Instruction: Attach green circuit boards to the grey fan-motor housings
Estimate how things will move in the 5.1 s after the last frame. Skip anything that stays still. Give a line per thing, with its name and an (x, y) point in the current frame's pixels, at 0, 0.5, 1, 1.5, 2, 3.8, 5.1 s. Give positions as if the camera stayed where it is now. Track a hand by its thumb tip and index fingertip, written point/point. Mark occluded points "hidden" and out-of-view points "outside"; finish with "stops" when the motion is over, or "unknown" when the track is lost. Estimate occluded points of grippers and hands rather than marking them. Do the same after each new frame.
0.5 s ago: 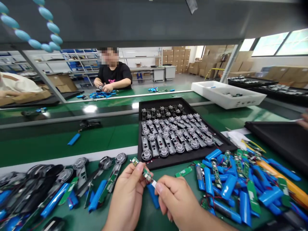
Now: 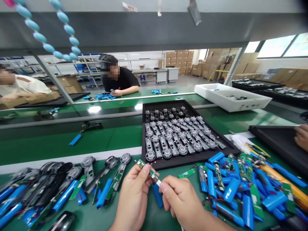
white USB charging cable: (159, 183) (159, 181) (158, 185) (160, 185) (174, 218) hidden hidden
green circuit board with blue battery: (148, 171) (148, 170) (149, 172) (151, 173) (156, 172) hidden hidden
left hand: (152, 163)/(150, 169) (152, 164)/(148, 167) (154, 167)/(151, 175) (151, 168)/(154, 175) (159, 171)/(162, 176) (182, 184)/(184, 177) (184, 168)/(187, 166)
right hand: (160, 183)/(164, 202) (161, 182)/(166, 201) (159, 187)/(165, 205) (160, 183)/(161, 201) (156, 185)/(163, 200) (198, 177)/(191, 170) unknown

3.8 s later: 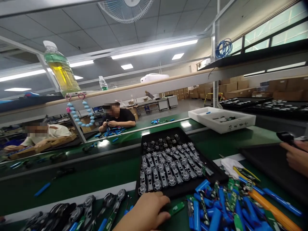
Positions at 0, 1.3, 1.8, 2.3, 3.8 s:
green circuit board with blue battery: hidden hidden hidden (161, 190) (141, 201)
left hand: (169, 220)/(172, 212) (175, 203)/(179, 200) (191, 213)/(193, 211) (159, 185)/(167, 194) (140, 194)/(139, 210)

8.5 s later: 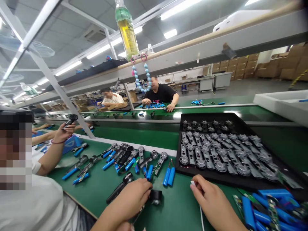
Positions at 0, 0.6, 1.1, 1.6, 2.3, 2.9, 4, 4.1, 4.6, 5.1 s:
white USB charging cable: (193, 184) (195, 182) (199, 182) (201, 186) (206, 184) (207, 184) (209, 186) (208, 185) (209, 187) (209, 187)
grey fan-motor housing: (154, 197) (164, 180) (178, 168) (188, 178) (185, 176) (182, 175) (185, 189) (185, 191) (184, 191) (181, 189)
green display circuit board with blue battery: hidden (161, 206) (188, 177) (191, 183) (194, 181) (198, 182) (194, 185) stops
left hand: (148, 192)/(153, 196) (164, 182)/(161, 184) (183, 158)/(183, 163) (186, 163)/(186, 165) unknown
right hand: (193, 184)/(193, 190) (191, 180)/(193, 189) (186, 183)/(187, 183) (189, 185)/(192, 190) (193, 178)/(199, 192) (196, 182)/(194, 187) (194, 183)/(195, 192) (194, 182)/(195, 195) (194, 186)/(196, 196) (195, 187)/(196, 193)

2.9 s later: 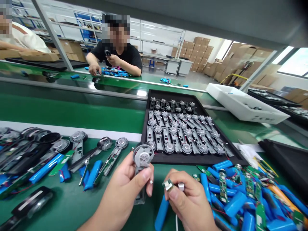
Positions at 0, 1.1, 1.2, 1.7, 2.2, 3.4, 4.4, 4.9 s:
white USB charging cable: (181, 187) (186, 192) (186, 193) (186, 194) (185, 193) (188, 203) stops
grey fan-motor housing: (143, 165) (154, 180) (154, 181) (153, 182) (149, 180) (148, 177) (151, 182) (150, 183)
green display circuit board with blue battery: (169, 186) (166, 197) (166, 198) (165, 201) (164, 198) (163, 200) (164, 204) (164, 206)
left hand: (154, 168)/(150, 173) (166, 190)/(160, 180) (169, 192)/(161, 182) (160, 197)/(159, 181) (159, 192)/(155, 179) (161, 191)/(156, 178) (164, 198)/(156, 180) (163, 201)/(156, 180)
right hand: (169, 188)/(162, 193) (167, 195)/(168, 210) (167, 195)/(168, 215) (166, 200)/(168, 214) (168, 200)/(167, 207) (167, 198)/(164, 210) (167, 207)/(168, 218) (167, 208)/(170, 218)

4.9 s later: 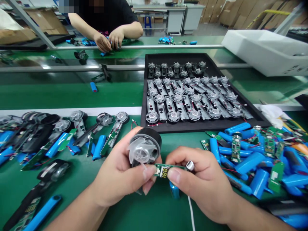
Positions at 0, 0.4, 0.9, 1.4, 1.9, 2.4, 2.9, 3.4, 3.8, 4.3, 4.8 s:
white USB charging cable: (191, 166) (190, 167) (189, 166) (189, 168) (189, 164) (181, 168) (181, 164) (181, 165) (185, 157) (190, 158) (190, 163)
grey fan-motor housing: (144, 153) (144, 155) (139, 151) (142, 153) (141, 151) (145, 143) (145, 144) (149, 145) (150, 149) (136, 147) (136, 147)
green display circuit board with blue battery: (165, 172) (163, 173) (163, 169) (164, 172) (165, 164) (164, 164) (166, 161) (167, 160) (173, 154) (167, 156) (165, 157)
left hand: (159, 170)/(153, 149) (157, 169)/(152, 155) (159, 163)/(148, 152) (161, 165)/(151, 152) (154, 152)/(149, 147) (156, 148)/(152, 133) (155, 145)/(154, 140) (162, 147)/(156, 135) (167, 149)/(156, 141) (158, 150)/(149, 133) (158, 144)/(149, 133)
right hand: (167, 173)/(170, 182) (166, 174)/(169, 182) (166, 170)/(166, 178) (167, 173)/(168, 181) (167, 167)/(167, 176) (162, 171)/(161, 169) (164, 165)/(160, 162) (173, 160)/(160, 160) (167, 161)/(166, 161) (166, 154)/(164, 165) (166, 158)/(167, 172)

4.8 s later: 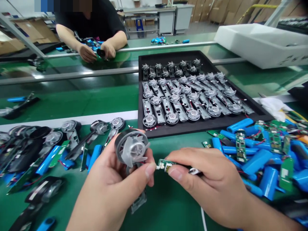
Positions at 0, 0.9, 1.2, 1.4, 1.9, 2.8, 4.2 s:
white USB charging cable: (194, 171) (195, 174) (194, 176) (194, 176) (194, 178) (198, 167) (197, 177)
grey fan-motor housing: (133, 158) (133, 158) (132, 157) (133, 158) (131, 158) (137, 161) (132, 174)
green display circuit board with blue battery: (167, 166) (167, 163) (167, 163) (167, 161) (167, 164) (169, 167) (169, 188)
left hand: (157, 153)/(146, 140) (156, 155)/(143, 146) (157, 155)/(142, 143) (158, 156)/(140, 141) (157, 154)/(140, 143) (160, 159)/(147, 142) (162, 188)/(155, 157)
right hand: (167, 168)/(169, 183) (169, 165)/(179, 187) (169, 164)/(167, 173) (171, 163)/(164, 167) (170, 165)/(166, 179) (166, 165)/(169, 180) (171, 188)/(169, 204)

